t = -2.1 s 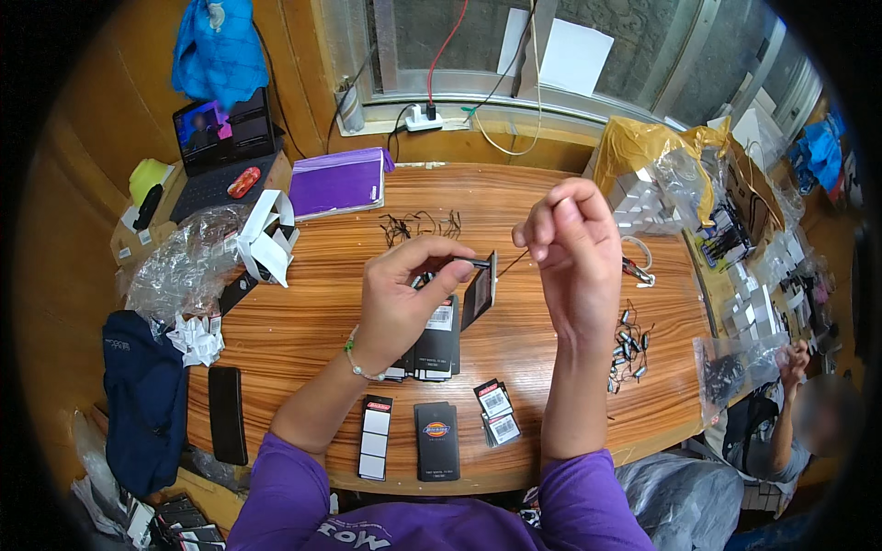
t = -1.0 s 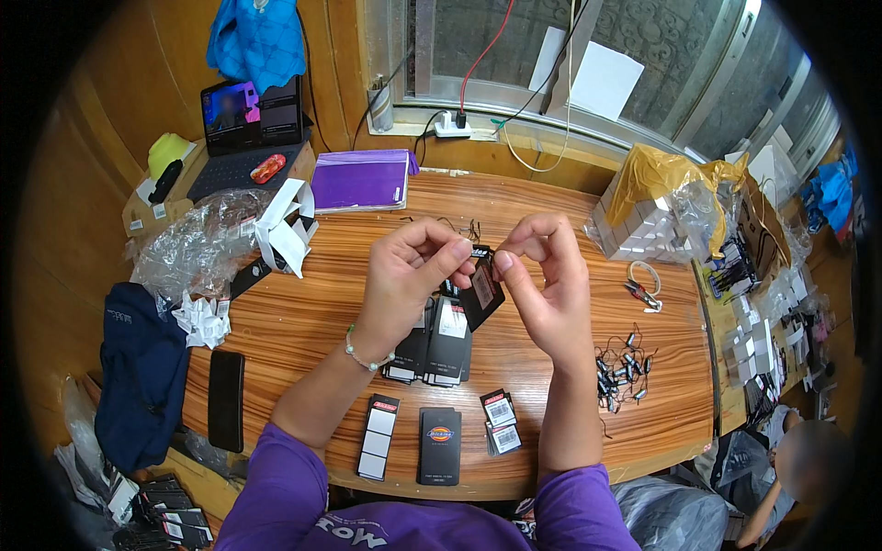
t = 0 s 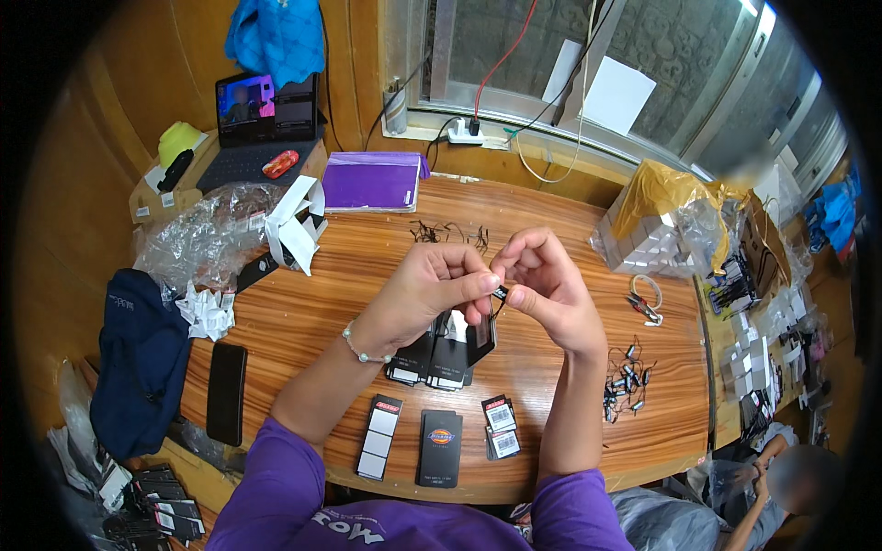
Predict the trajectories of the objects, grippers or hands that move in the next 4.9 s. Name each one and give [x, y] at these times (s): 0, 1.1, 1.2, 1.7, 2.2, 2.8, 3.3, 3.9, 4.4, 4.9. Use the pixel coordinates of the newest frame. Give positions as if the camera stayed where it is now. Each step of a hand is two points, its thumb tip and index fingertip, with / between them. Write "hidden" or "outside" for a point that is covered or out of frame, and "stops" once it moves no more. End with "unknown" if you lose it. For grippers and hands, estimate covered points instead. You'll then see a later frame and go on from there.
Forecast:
black hang tag with barcode label and cord: [481, 337] [494, 296] [499, 297] [484, 288] [476, 330] [453, 334] stops
left hand: [494, 277]/[490, 286] [457, 258]/[462, 224] [471, 272]/[475, 235] [490, 277]/[504, 247] [483, 310]/[486, 286] [454, 322]/[453, 292] [372, 321]/[356, 296] [357, 318]/[341, 294] [359, 320]/[344, 294] [353, 312]/[338, 289]
right hand: [507, 294]/[509, 253] [558, 225]/[531, 215] [560, 229]/[540, 221] [609, 220]/[598, 221] [608, 212]/[600, 212] [475, 205]/[466, 216] outside outside [561, 359]/[591, 321] [601, 276]/[608, 276]

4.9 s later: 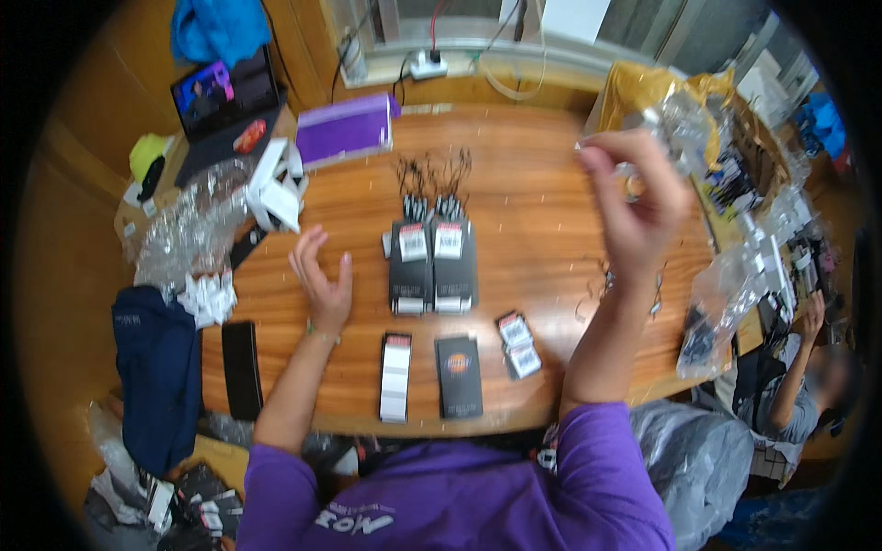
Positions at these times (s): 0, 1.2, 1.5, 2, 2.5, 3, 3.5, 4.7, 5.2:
black Dickies logo tag: [459, 376] [458, 381] [457, 362] [492, 366] [522, 267] [515, 279] [498, 289] [471, 210] [448, 171]
small barcode label with red stripe: [514, 331] [522, 334] [530, 339] [502, 353] [513, 252] [519, 272] [513, 281] [473, 187] [451, 162]
black cord with plastic seal: hidden hidden hidden hidden [633, 327] [661, 289] [543, 257] [475, 155] hidden
left hand: [347, 255]/[326, 234] [454, 345]/[465, 337] [453, 324]/[456, 319] [484, 336]/[485, 320] [484, 244]/[483, 209] [503, 262]/[519, 240] [512, 267]/[524, 264] [458, 180]/[464, 165] [442, 165]/[438, 144]
right hand: [582, 151]/[590, 150] [526, 331]/[526, 315] [533, 330]/[529, 318] [522, 341]/[522, 332] [637, 319]/[638, 317] [664, 298]/[670, 298] [544, 265]/[555, 256] [571, 134]/[570, 111] [557, 134]/[563, 110]

